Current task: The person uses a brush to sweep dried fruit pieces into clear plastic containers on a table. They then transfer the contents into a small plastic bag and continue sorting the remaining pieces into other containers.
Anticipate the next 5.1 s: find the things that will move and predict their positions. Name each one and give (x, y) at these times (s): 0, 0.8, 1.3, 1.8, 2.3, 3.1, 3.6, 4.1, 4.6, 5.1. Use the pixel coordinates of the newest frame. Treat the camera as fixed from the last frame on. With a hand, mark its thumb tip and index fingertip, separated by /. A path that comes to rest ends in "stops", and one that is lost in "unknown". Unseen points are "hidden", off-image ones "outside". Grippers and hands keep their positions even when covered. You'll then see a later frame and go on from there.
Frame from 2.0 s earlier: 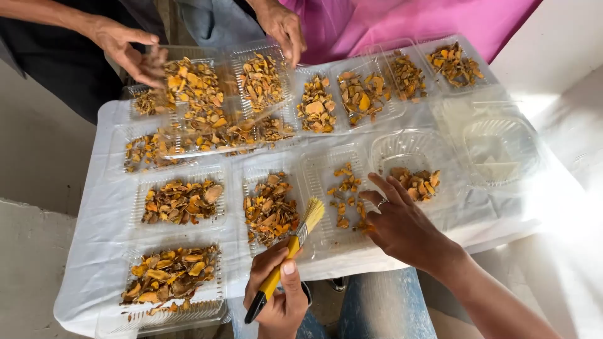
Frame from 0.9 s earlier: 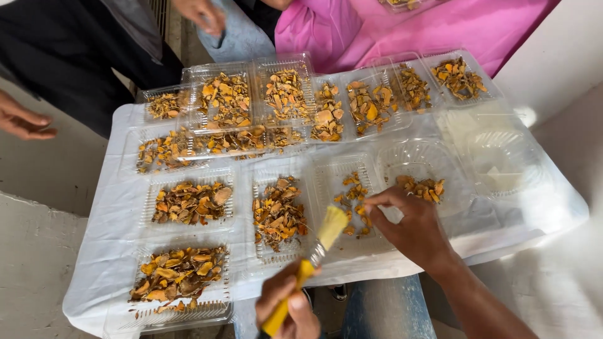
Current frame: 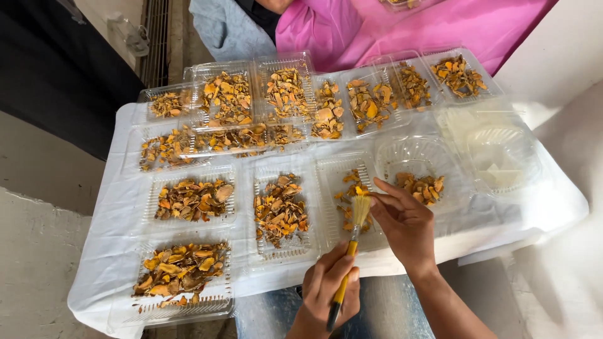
yellow-handled brush: (350, 255) (307, 255) (325, 246) (329, 245) (302, 241) (296, 245) (317, 242) (337, 246) (307, 248) (306, 248)
dried orange fruit piece: (361, 192) (408, 166) stops
dried orange fruit piece: hidden hidden hidden hidden hidden (352, 183) (365, 192) (387, 191) hidden hidden
left hand: (355, 270)/(352, 258) (310, 267)/(306, 254) (326, 265)/(324, 250) (333, 259)/(330, 247) (306, 249)/(302, 236) (299, 254)/(296, 242) (315, 256)/(313, 242) (341, 255)/(341, 248) (310, 256)/(306, 244) (307, 256)/(302, 244)
right hand: (371, 205)/(376, 180) (364, 195)/(353, 195) (365, 197)/(358, 188) (366, 201)/(361, 193) (427, 192)/(431, 188) (356, 186)/(354, 184) (376, 200)/(367, 189) (391, 198)/(390, 196) (395, 191)/(396, 182) (354, 215)/(354, 215)

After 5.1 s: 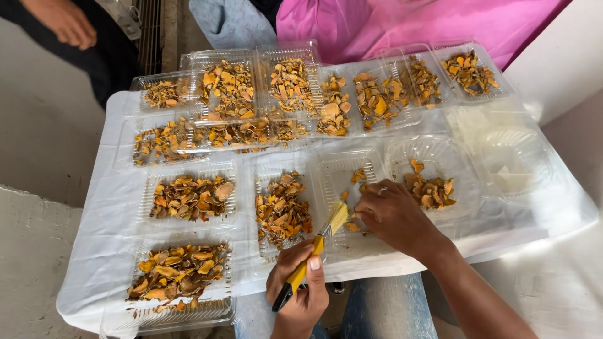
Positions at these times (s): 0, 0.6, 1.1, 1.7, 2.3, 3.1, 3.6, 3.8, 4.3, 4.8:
yellow-handled brush: (314, 252) (343, 259) (345, 246) (341, 250) (311, 245) (312, 253) (349, 250) (330, 251) (313, 258) (320, 263)
dried orange fruit piece: hidden hidden hidden hidden hidden (355, 184) (375, 193) hidden hidden hidden
left hand: (315, 261)/(310, 248) (346, 276)/(343, 262) (349, 252)/(347, 244) (346, 263)/(341, 249) (314, 253)/(309, 243) (313, 265)/(310, 250) (356, 257)/(352, 250) (335, 259)/(330, 251) (318, 266)/(310, 256) (320, 276)/(314, 262)
right hand: (360, 215)/(360, 215) (376, 210)/(376, 197) (379, 213)/(380, 202) (389, 209)/(388, 201) (432, 196)/(424, 176) (361, 188)/(357, 180) (383, 198)/(383, 194) (453, 185)/(459, 182) (358, 220)/(356, 215) (371, 202)/(369, 196)

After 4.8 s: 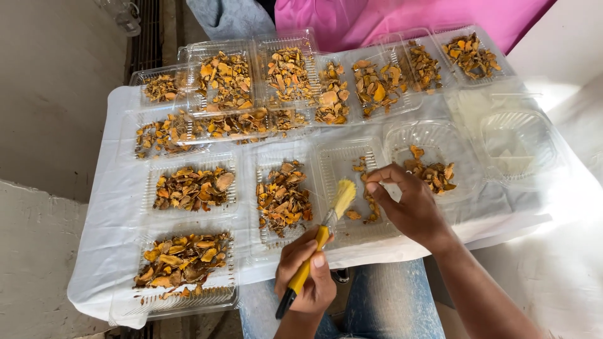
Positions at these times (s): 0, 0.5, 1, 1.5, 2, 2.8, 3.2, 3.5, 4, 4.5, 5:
yellow-handled brush: (318, 245) (336, 235) (312, 234) (330, 244) (343, 236) (306, 232) (307, 233) (307, 222) (336, 223) (329, 225) (289, 228)
dried orange fruit piece: (366, 182) (397, 179) hidden hidden hidden hidden hidden hidden hidden hidden hidden
dried orange fruit piece: (353, 215) (353, 215) (353, 215) (367, 193) (397, 187) hidden hidden hidden hidden hidden hidden
dried orange fruit piece: hidden hidden hidden hidden hidden hidden hidden (363, 169) (365, 171) (380, 183) hidden
left hand: (319, 257)/(313, 244) (340, 240)/(339, 236) (316, 243)/(308, 231) (330, 259)/(326, 245) (347, 243)/(344, 236) (308, 239)/(305, 228) (309, 240)/(305, 229) (311, 237)/(302, 219) (337, 234)/(336, 224) (335, 231)/(333, 225) (296, 237)/(287, 223)
right hand: (370, 186)/(368, 180) (404, 183)/(403, 179) (359, 218)/(353, 207) (375, 200)/(372, 195) (400, 197)/(395, 188) (389, 180)/(365, 175) (375, 182)/(366, 181) (374, 176)/(371, 165) (379, 183)/(373, 170) (391, 193)/(384, 179) (369, 187)/(366, 173)

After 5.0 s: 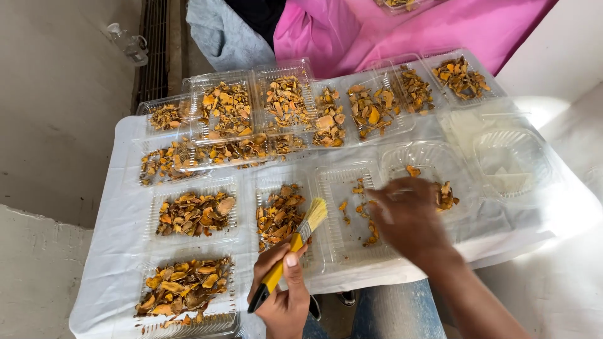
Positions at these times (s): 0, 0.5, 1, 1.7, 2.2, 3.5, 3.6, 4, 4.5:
yellow-handled brush: (290, 251) (292, 259) (342, 259) (313, 270) (318, 263) (292, 256) (291, 260) (303, 255) (339, 247)
dried orange fruit piece: hidden (349, 204) (365, 209) hidden hidden hidden hidden hidden hidden
dried orange fruit piece: hidden hidden hidden hidden hidden hidden hidden (364, 204) (371, 194)
left hand: (297, 261)/(289, 247) (296, 269)/(290, 254) (346, 272)/(342, 255) (316, 276)/(307, 265) (320, 270)/(315, 261) (291, 266)/(287, 252) (290, 273)/(284, 259) (304, 265)/(298, 253) (339, 256)/(335, 241)
right hand: (369, 208)/(366, 194) (353, 208)/(353, 208) (368, 219)/(364, 211) (388, 235)/(370, 224) (372, 225)/(373, 219) (382, 207)/(372, 196) (380, 200)/(377, 197) (376, 206)/(372, 204) (376, 205)/(368, 194)

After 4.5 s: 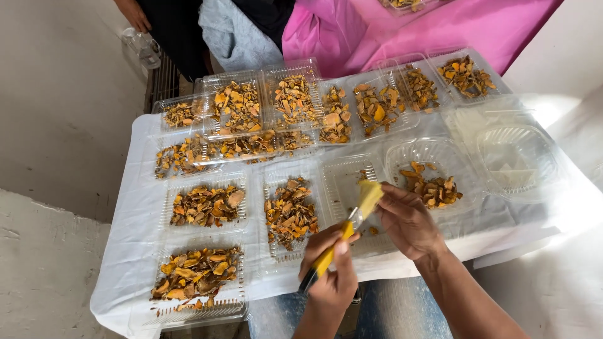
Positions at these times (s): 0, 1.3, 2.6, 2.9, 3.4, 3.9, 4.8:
yellow-handled brush: (343, 236) (333, 236) (333, 235) (333, 235) (331, 236) (320, 250) (354, 235)
dried orange fruit piece: hidden hidden hidden hidden (365, 229) (380, 191) (383, 182)
left hand: (342, 245)/(339, 231) (338, 242)/(333, 232) (336, 243)/(331, 232) (337, 244)/(331, 232) (334, 243)/(329, 234) (317, 267)/(309, 253) (357, 245)/(354, 233)
right hand: (379, 200)/(372, 189) (385, 196)/(364, 183) (370, 227)/(368, 227) (370, 225)/(367, 222) (368, 228)/(372, 227) (387, 201)/(382, 188) (388, 191)/(388, 184)

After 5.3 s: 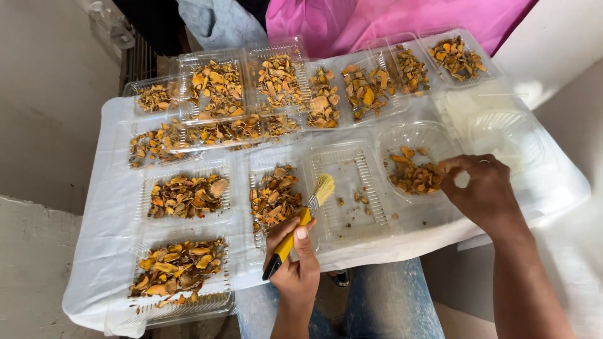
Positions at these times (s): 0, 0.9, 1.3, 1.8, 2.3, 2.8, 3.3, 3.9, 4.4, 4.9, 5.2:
yellow-handled brush: (301, 224) (295, 229) (313, 231) (311, 224) (296, 226) (296, 233) (310, 224) (296, 231) (322, 238) (294, 234) (261, 248)
dried orange fruit piece: hidden hidden hidden hidden hidden hidden hidden hidden (364, 189) (434, 161) hidden
left hand: (304, 234)/(298, 221) (299, 237)/(290, 225) (314, 245)/(308, 231) (316, 234)/(310, 222) (300, 235)/(292, 224) (300, 242)/(292, 229) (315, 234)/(308, 221) (300, 240)/(291, 227) (325, 249)/(319, 235) (299, 241)/(289, 229) (264, 258)/(256, 246)
right hand: (448, 175)/(439, 166) (369, 199)/(369, 198) (366, 182)/(360, 174) (398, 176)/(395, 164) (361, 205)/(344, 190) (350, 188)/(347, 187) (395, 174)/(394, 169) (368, 212)/(378, 214) (370, 192)/(367, 190) (442, 170)/(434, 159) (412, 213)/(417, 195)

